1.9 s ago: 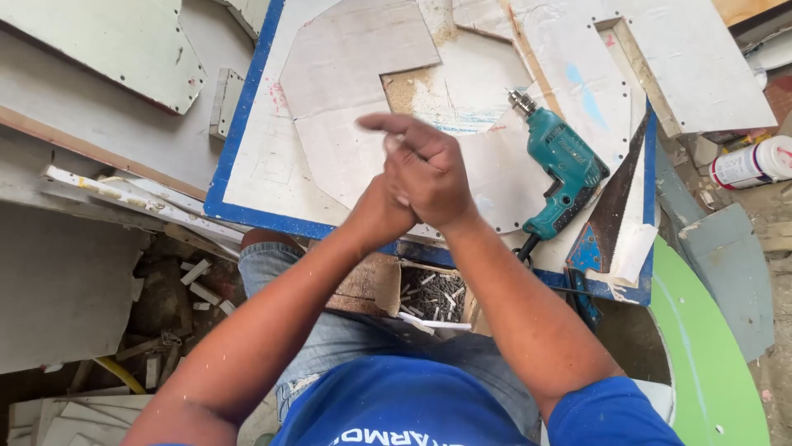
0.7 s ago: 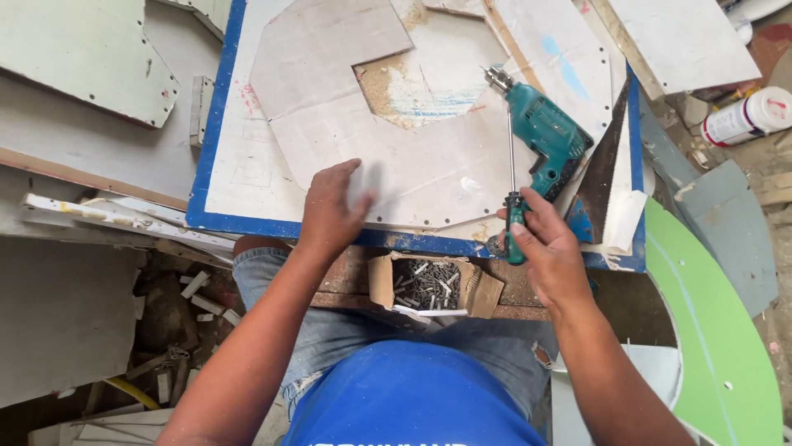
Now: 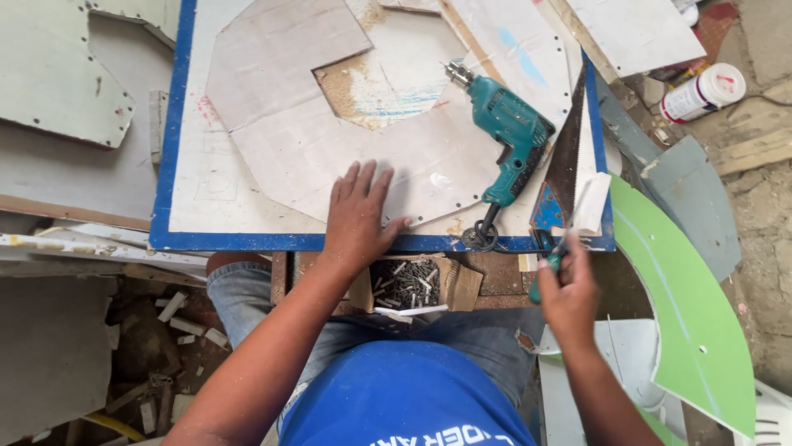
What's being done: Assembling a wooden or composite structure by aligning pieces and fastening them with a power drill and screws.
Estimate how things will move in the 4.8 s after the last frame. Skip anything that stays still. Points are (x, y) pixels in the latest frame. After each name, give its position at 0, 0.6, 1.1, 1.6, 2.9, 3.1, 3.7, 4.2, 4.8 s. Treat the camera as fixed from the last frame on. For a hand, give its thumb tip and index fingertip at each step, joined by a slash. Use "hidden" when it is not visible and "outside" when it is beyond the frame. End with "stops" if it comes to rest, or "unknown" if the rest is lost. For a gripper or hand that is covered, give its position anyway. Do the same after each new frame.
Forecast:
green-handled screwdriver: (558, 251) (526, 320) (505, 331) (501, 299) (487, 281) (494, 275) stops
left hand: (410, 218)/(388, 169) (356, 199)/(362, 164) (414, 232)/(422, 185) (382, 235)/(397, 199) (393, 257)/(385, 218) (384, 272)/(376, 234) (327, 225)/(319, 230) (343, 236)/(328, 221) (273, 243)/(279, 250)
right hand: (540, 264)/(565, 235) (521, 339)/(528, 302) (506, 345)/(504, 319) (495, 292)/(509, 273) (477, 298)/(495, 266) (489, 292)/(502, 261) stops

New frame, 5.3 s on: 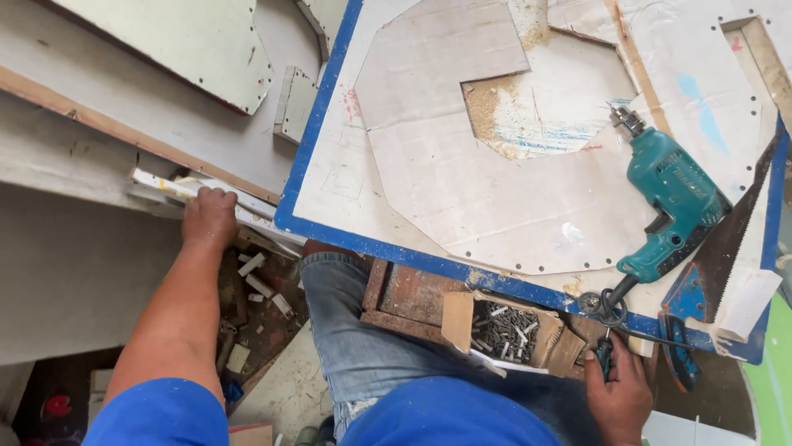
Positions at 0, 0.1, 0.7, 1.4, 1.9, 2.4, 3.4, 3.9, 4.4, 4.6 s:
green-handled screwdriver: (604, 349) (604, 348) (608, 355) (601, 351) (604, 350) (627, 369) stops
long white wooden strip: (251, 204) (251, 204) (268, 199) (259, 172) (239, 136) (380, 157) (476, 172) (616, 186) (589, 236) (569, 226)
left hand: (227, 219)/(229, 209) (229, 208)/(239, 199) (263, 206)/(264, 204) (266, 182)/(278, 174) (200, 170)/(199, 190) (353, 211)/(358, 188) (444, 185)/(405, 176) (512, 230)/(475, 184) (470, 259)/(443, 205) (463, 256)/(438, 212)
right hand: (589, 356)/(614, 334) (590, 354)/(615, 333) (590, 350)/(607, 337) (586, 351)/(610, 333) (589, 354)/(613, 336) (581, 372)/(574, 348) (516, 340)/(519, 304) (561, 367)/(553, 334) (657, 247)/(684, 255) (667, 241)/(655, 248)

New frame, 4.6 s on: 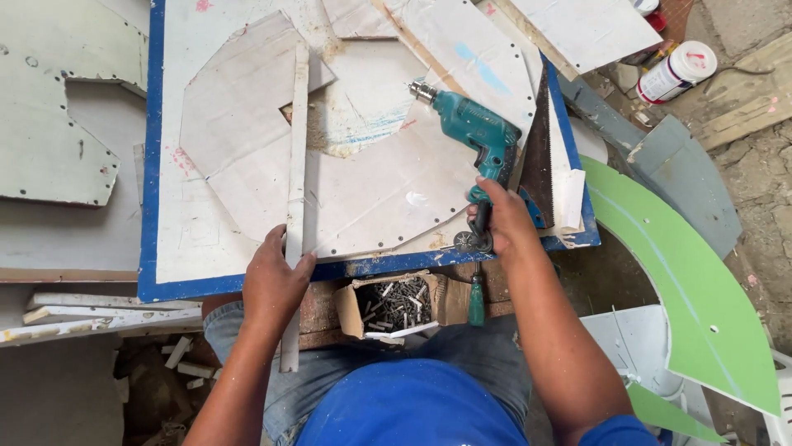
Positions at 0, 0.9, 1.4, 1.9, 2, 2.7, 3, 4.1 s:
teal power drill: (480, 129) (457, 283) (423, 269) (411, 259) stops
long white wooden strip: (296, 198) (267, 202) (254, 169) (255, 162) (257, 159) (259, 157) (150, 161) (48, 114)
curved cut-out panel with white back and gold glitter face: (371, 188) (367, 186) (368, 173) (367, 169) (373, 169) (477, 42) (514, 17) (311, 115)
left hand: (309, 256)/(278, 227) (286, 245)/(256, 211) (276, 227)/(244, 186) (274, 230)/(240, 179) (277, 232)/(243, 180) (273, 230)/(272, 168) (240, 234)/(197, 197) (143, 110)/(83, 95)
right hand: (477, 179)/(480, 187) (509, 330)/(494, 327) (469, 302)/(452, 298) (516, 213)/(500, 212) (523, 180)/(496, 187) outside outside (363, 201)/(343, 121)

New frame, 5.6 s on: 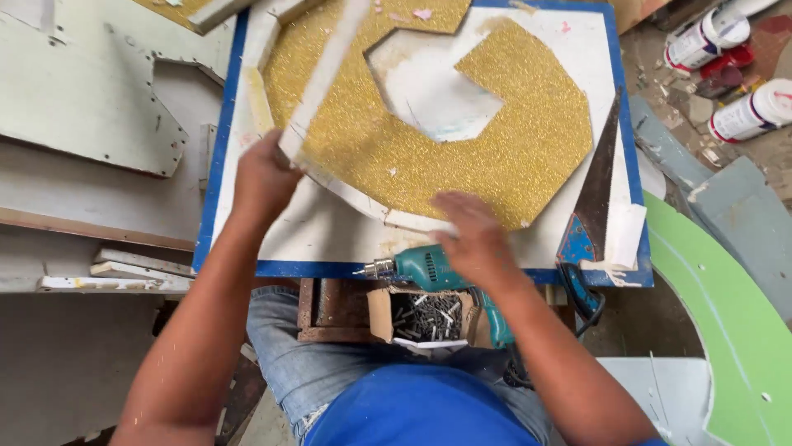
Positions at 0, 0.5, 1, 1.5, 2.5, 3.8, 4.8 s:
teal power drill: (439, 268) (456, 268) (459, 286) (464, 283) (463, 274) stops
long white wooden strip: (324, 72) (490, 217) (458, 208) (457, 200) (471, 128) (620, 152) (585, 121)
curved cut-out panel with white back and gold glitter face: (427, 173) (431, 164) (431, 164) (431, 164) (431, 164) (431, 164) (411, 151)
left hand: (303, 174)/(288, 143) (398, 229)/(417, 213) (380, 224)/(395, 205) (380, 215)/(392, 196) (399, 202)/(396, 174) (404, 213)/(413, 195) (438, 208)/(431, 197)
right hand: (436, 231)/(435, 204) (465, 299)/(501, 261) (478, 322)/(497, 277) (485, 319)/(501, 275) (488, 303)/(512, 275) (616, 136)/(608, 152) (559, 140)/(582, 130)

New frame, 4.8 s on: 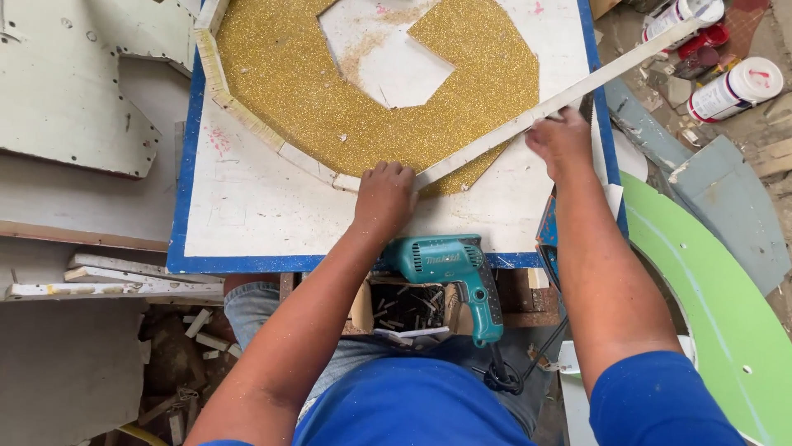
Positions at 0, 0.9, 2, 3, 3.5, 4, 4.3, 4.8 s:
long white wooden strip: (559, 100) (519, 112) (530, 116) stops
left hand: (416, 195)/(409, 184) (331, 203)/(329, 181) (361, 202)/(347, 169) (362, 202)/(346, 172) (362, 200)/(346, 174) (361, 200)/(344, 173) stops
right hand: (535, 121)/(558, 110) (435, 197)/(436, 172) (432, 191)/(440, 165) stops

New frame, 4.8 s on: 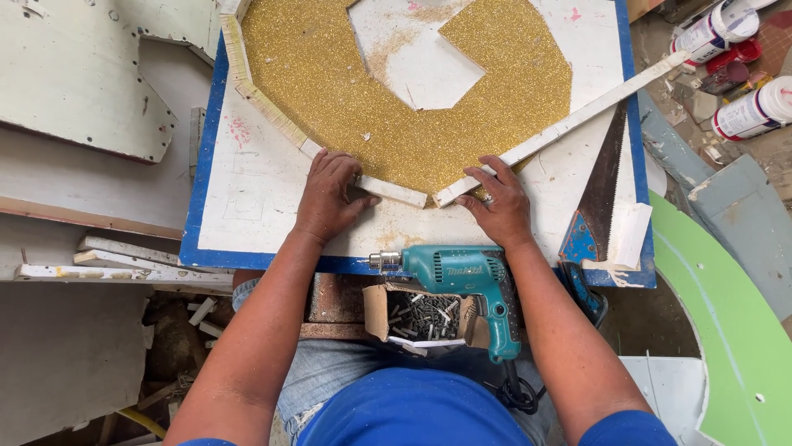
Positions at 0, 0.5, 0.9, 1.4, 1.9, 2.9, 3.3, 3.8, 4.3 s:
left hand: (379, 202)/(359, 176) (379, 201)/(359, 176) (380, 201)/(361, 164) (379, 201)/(362, 159) (377, 200)/(367, 174) (354, 190)/(365, 175) stops

